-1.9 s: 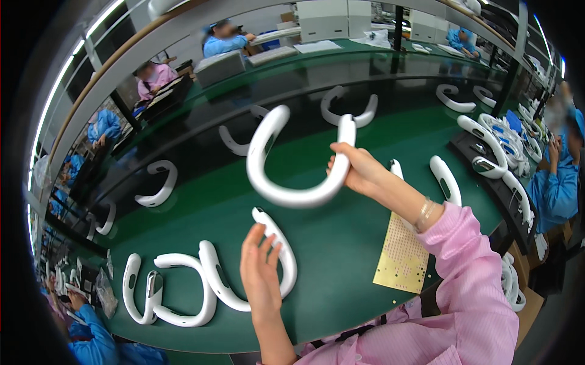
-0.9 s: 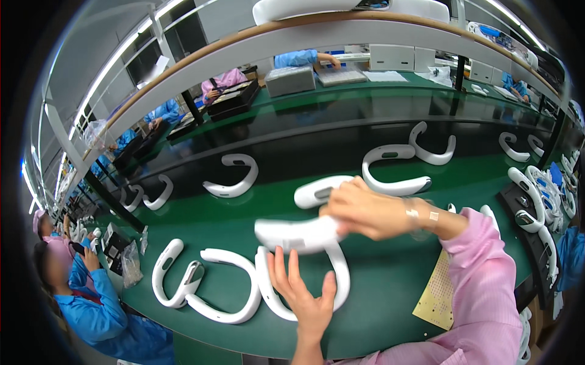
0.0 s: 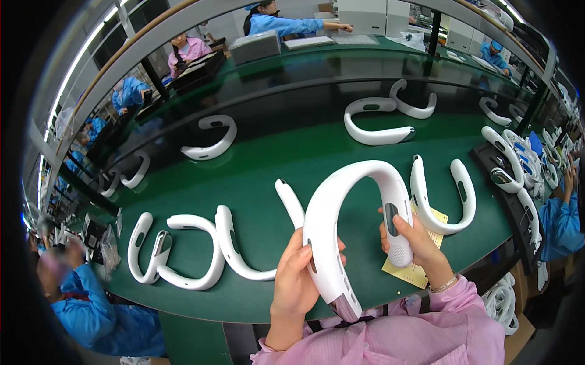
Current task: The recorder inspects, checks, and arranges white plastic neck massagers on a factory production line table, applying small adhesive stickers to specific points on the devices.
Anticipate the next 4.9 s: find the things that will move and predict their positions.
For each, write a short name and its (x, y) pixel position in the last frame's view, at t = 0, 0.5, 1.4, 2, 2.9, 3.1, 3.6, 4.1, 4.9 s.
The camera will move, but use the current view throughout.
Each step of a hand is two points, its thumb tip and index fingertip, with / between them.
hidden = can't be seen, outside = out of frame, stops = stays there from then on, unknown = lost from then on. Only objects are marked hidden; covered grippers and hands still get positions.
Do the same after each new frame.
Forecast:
white U-shaped neck massager: (356, 172) (362, 176) (367, 170) (328, 202) (356, 244) (356, 249) (358, 103) (385, 103) (385, 103)
white U-shaped neck massager: (224, 145) (224, 145) (224, 145) (224, 145) (224, 145) (224, 145) (224, 145) (329, 113) (357, 163)
left hand: (304, 245)/(325, 224) (346, 241)/(356, 221) (324, 247)/(338, 226) (309, 226)/(308, 213) (291, 229)/(301, 224) (265, 210)/(302, 221) (300, 214)/(318, 208) (302, 224)/(304, 214) (301, 240)/(335, 231)
right hand: (396, 216)/(381, 212) (381, 215)/(363, 220) (386, 216)/(370, 214) (385, 271)/(358, 213) (407, 179)/(392, 173) (398, 162)/(381, 176) (384, 110)/(377, 120) (306, 140)/(307, 129) (404, 212)/(388, 186)

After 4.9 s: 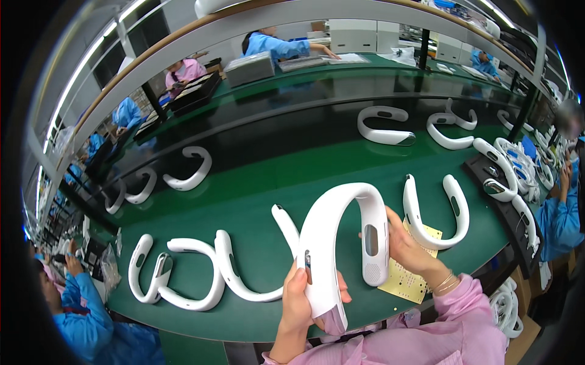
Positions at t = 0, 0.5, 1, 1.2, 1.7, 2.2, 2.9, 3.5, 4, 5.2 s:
white U-shaped neck massager: (343, 194) (341, 210) (343, 207) (344, 208) (353, 200) (343, 227) (364, 235) (354, 287) (330, 250) (327, 132)
left hand: (295, 264)/(327, 254) (287, 269)/(321, 277) (322, 262)/(344, 246) (328, 264)/(346, 245) (290, 265)/(319, 255) (300, 245)/(309, 236) (305, 268)/(305, 243) (268, 237)/(303, 241) (279, 238)/(297, 225) (301, 231)/(302, 217)
right hand: (393, 233)/(379, 207) (409, 225)/(381, 222) (390, 214)/(363, 220) (388, 214)/(362, 221) (401, 218)/(378, 222) (389, 274)/(367, 229) (392, 226)/(401, 197) (390, 198)/(376, 216) (375, 213)/(367, 205) (379, 158)/(369, 141)

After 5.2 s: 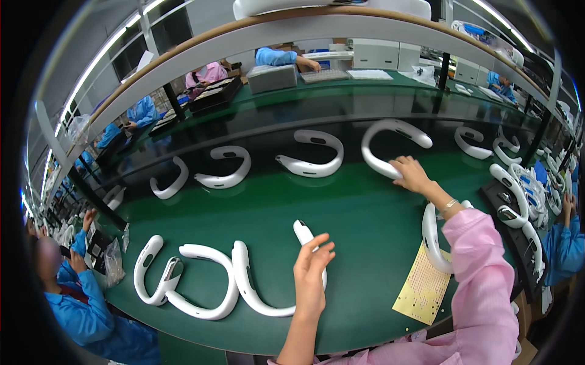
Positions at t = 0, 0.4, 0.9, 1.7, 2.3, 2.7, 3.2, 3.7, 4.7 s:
white U-shaped neck massager: (373, 160) (428, 176) stops
white U-shaped neck massager: (329, 167) (335, 169) (411, 240) (373, 236) (366, 228) (350, 221) (318, 240) (301, 239) (362, 317)
left hand: (325, 251)/(326, 237) (314, 248)/(321, 244) (368, 296)/(354, 273) (307, 282)/(335, 271) (332, 279)/(350, 269) (336, 281)/(341, 264) (326, 269)/(324, 251) (302, 277)/(304, 250) (280, 252)/(318, 256)
right hand: (399, 182)/(391, 164) (335, 178)/(337, 165) (404, 284)/(389, 263) (423, 259)/(398, 253) (405, 252)/(405, 235) (353, 335)/(349, 275) (360, 329)/(351, 310) (381, 308)/(371, 296) (416, 226)/(402, 233)

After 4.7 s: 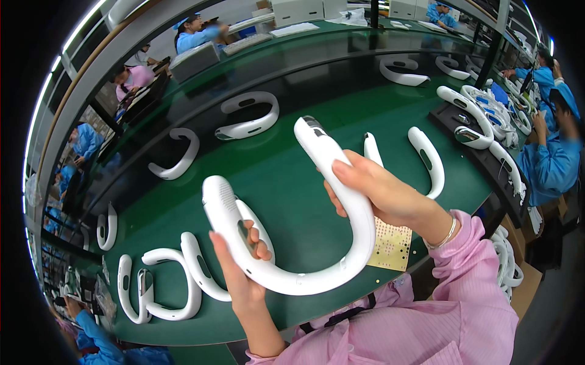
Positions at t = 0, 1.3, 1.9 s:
white U-shaped neck massager: (311, 283) (235, 194) (338, 84)
left hand: (207, 233)/(247, 226) (252, 216)/(236, 203) (251, 220)/(257, 210)
right hand: (333, 166)/(327, 178) (352, 258)/(329, 241) (338, 104)/(327, 88)

